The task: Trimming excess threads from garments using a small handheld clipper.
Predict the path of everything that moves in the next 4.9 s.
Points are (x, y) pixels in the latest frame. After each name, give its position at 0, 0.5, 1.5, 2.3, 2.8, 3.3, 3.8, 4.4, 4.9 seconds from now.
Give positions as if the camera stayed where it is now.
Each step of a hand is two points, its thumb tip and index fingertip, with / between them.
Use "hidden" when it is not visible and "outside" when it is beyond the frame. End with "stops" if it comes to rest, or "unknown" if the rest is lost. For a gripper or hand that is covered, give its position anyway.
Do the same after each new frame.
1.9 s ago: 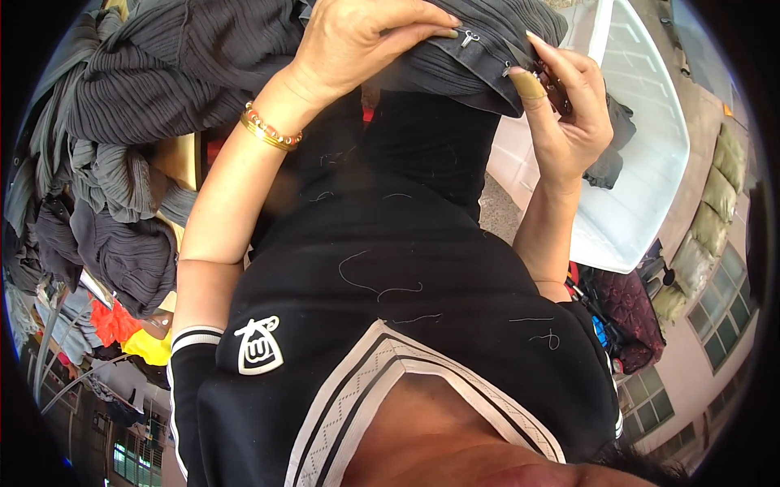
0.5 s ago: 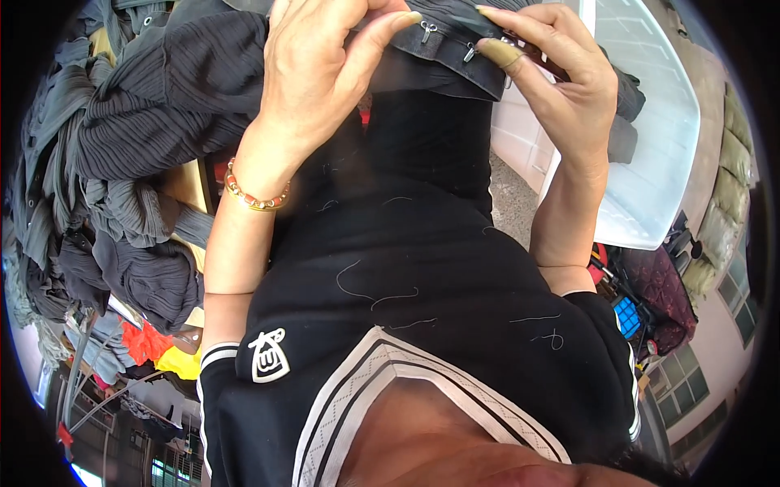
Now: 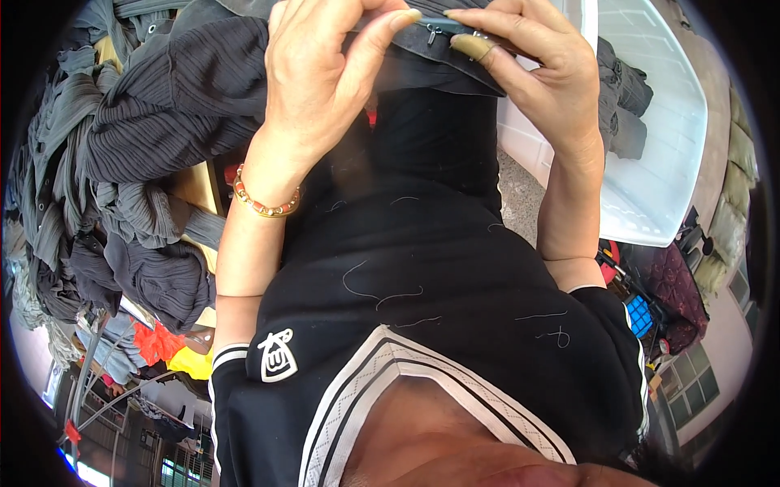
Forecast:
dark gray ribbed garment with metal hooks: (234, 71) (256, 60) (259, 62) (274, 57) (296, 57) (308, 57) (313, 62) (301, 57) (173, 71)
small dark thread clipper: (485, 35) (547, 64) (527, 72) (570, 68) (563, 93) (550, 100) (541, 98) (547, 80) (470, 30)
left hand: (399, 24)/(389, 16) (435, 45)/(445, 27) (442, 44)/(453, 32) (465, 57)/(466, 35) (491, 49)/(493, 43) (516, 59)/(508, 53) (532, 62)/(526, 54) (501, 62)/(529, 47) outside
right hand: (459, 45)/(457, 10) (515, 69)/(519, 28) (504, 81)/(498, 39) (543, 67)/(555, 35) (535, 94)/(545, 60) (524, 105)/(530, 68) (516, 106)/(522, 70) (528, 97)/(535, 60) (368, 57)/outside

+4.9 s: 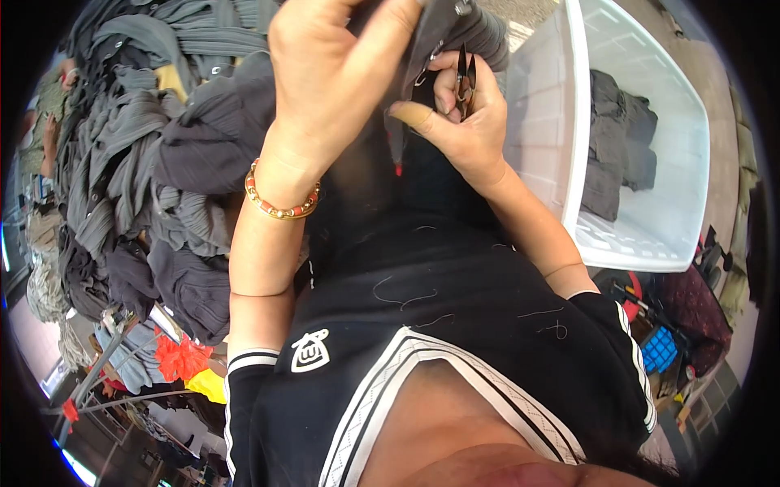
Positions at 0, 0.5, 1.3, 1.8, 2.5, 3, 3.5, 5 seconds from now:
dark gray ribbed garment with metal hooks: (250, 110) (288, 57) (273, 113) (293, 120) (287, 129) (287, 130) (288, 129) (272, 130)
small dark thread clipper: (464, 85) (504, 75) (549, 116) (542, 120) (485, 91) (465, 92) (467, 91) (406, 85)
left hand: outside (162, 3)/outside (358, 108)/(360, 99) (420, 91)/(406, 72) (414, 85)/(408, 76) (410, 86)/(406, 81) (412, 86)/(396, 84) (360, 93)/(365, 83)
right hand: (391, 112)/(432, 64) (449, 63)/(453, 46) (528, 111)/(529, 88) (501, 112)/(510, 77) (469, 104)/(462, 64) (460, 105)/(438, 74) (463, 104)/(440, 74) (417, 89)/(409, 66)

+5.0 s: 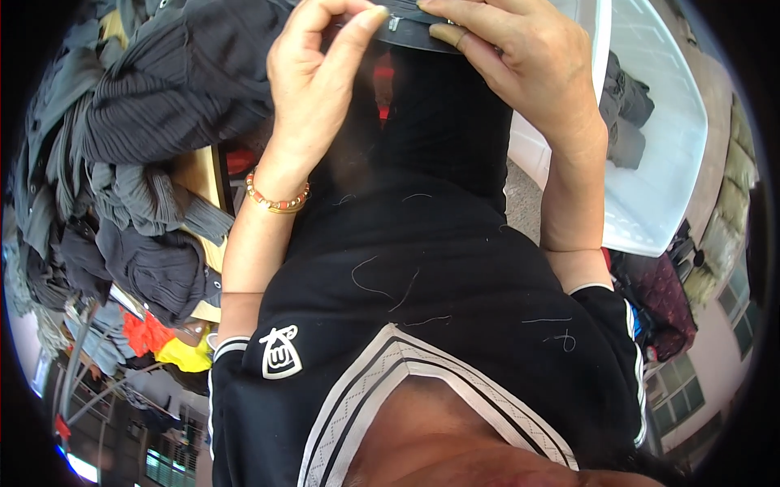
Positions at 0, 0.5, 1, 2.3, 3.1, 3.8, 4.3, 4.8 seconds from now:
dark gray ribbed garment with metal hooks: (238, 61) (281, 31) (289, 31) (310, 33) (328, 29) (355, 24) (361, 32) (363, 34)
small dark thread clipper: (448, 19) (583, 67) (554, 71) (546, 76) (564, 89) (561, 100) (551, 104) (552, 103)
left hand: (366, 20)/(373, 8) (449, 40)/(453, 18) (469, 41)/(482, 26) (480, 60)/(476, 51) (488, 100)/(464, 87) (504, 60)/(514, 54) (509, 74)/(519, 72) (506, 86)/(515, 82)
right hand: (461, 27)/outside (555, 62)/(570, 29) (531, 77)/(544, 41) (522, 79)/(527, 41) (538, 90)/(552, 56) (537, 100)/(555, 68) (525, 102)/(542, 72) (522, 99)/(545, 70)

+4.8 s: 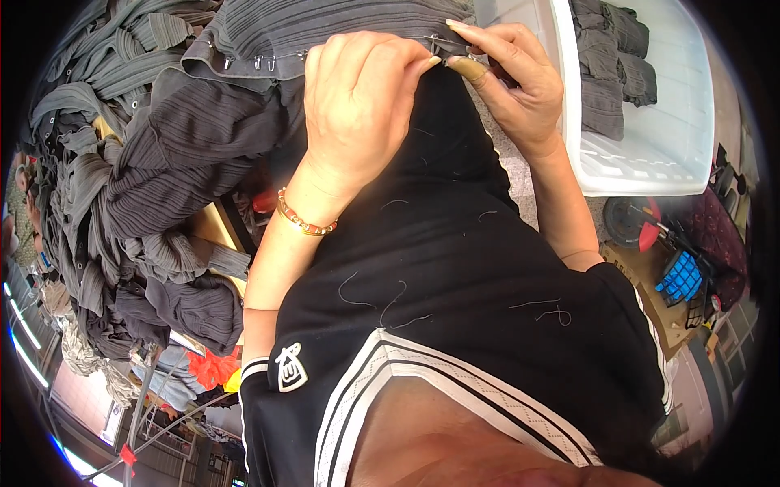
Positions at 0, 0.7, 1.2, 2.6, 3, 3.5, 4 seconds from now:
dark gray ribbed garment with metal hooks: (263, 90) (212, 118) (190, 138) (186, 108) (204, 94) stops
small dark thread clipper: (481, 57) (485, 35) hidden hidden (449, 6) (442, 6) (446, 12)
left hand: (420, 64)/(419, 57) (311, 57)/(311, 50) (267, 66)/(266, 59) (286, 37)/(276, 10) (351, 1)/outside outside outside
right hand: (451, 68)/(454, 28) (441, 37)/(440, 0) outside outside (430, 22)/outside (427, 24)/outside (419, 28)/outside

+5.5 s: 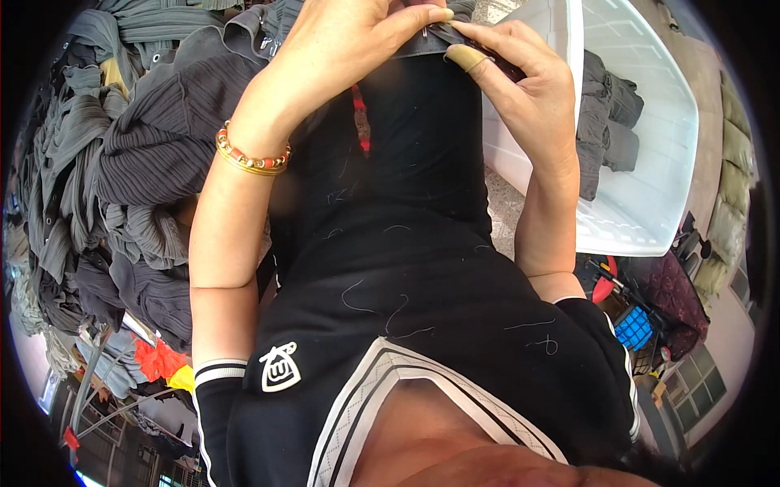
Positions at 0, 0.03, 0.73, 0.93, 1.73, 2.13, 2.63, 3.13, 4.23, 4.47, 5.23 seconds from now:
dark gray ribbed garment with metal hooks: (232, 79) (231, 79) (245, 75) (255, 68) (272, 61) (271, 63) (270, 65) (270, 66) (245, 82) (265, 80) (269, 80)
small dark thread clipper: (485, 55) (485, 55) (494, 68) (510, 70) (512, 67) (509, 70) (503, 67) (508, 66) (494, 67) (498, 68) (511, 87)
left hand: (441, 9)/(429, 5) (442, 10)/(430, 6) (442, 16)/(429, 10) (446, 24)/(436, 19) (485, 18)/(473, 10) (470, 9)/(457, 13) unknown
right hand: (460, 55)/(460, 26) (460, 54)/(459, 26) (473, 70)/(470, 41) (489, 77)/(494, 47) (488, 66)/(492, 38) (481, 69)/(486, 43) (475, 67)/(478, 41) (482, 68)/(485, 41) (477, 77)/(480, 48) (486, 81)/(489, 48) (485, 92)/(488, 58)

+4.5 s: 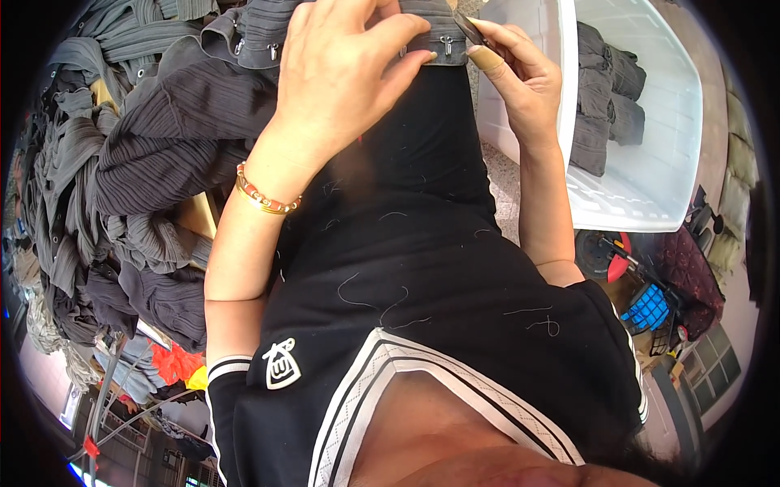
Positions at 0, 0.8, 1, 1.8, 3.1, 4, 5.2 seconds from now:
dark gray ribbed garment with metal hooks: (241, 79) (246, 78) (246, 76) (230, 72) (260, 74) (218, 78) (236, 76)
small dark thread clipper: (483, 41) (497, 59) (497, 57) (495, 50) (522, 44) (489, 35) (491, 30)
left hand: (420, 42)/(425, 21) (435, 20)/(437, 16) (446, 19)/(441, 15) (455, 14)/(451, 5) (426, 62)/(438, 38) outside outside
right hand: (471, 56)/(471, 22) (471, 67)/(468, 31) (472, 64)/(465, 29) (468, 59)/(465, 23) (506, 51)/(509, 25) (449, 46)/outside (457, 40)/(473, 1)

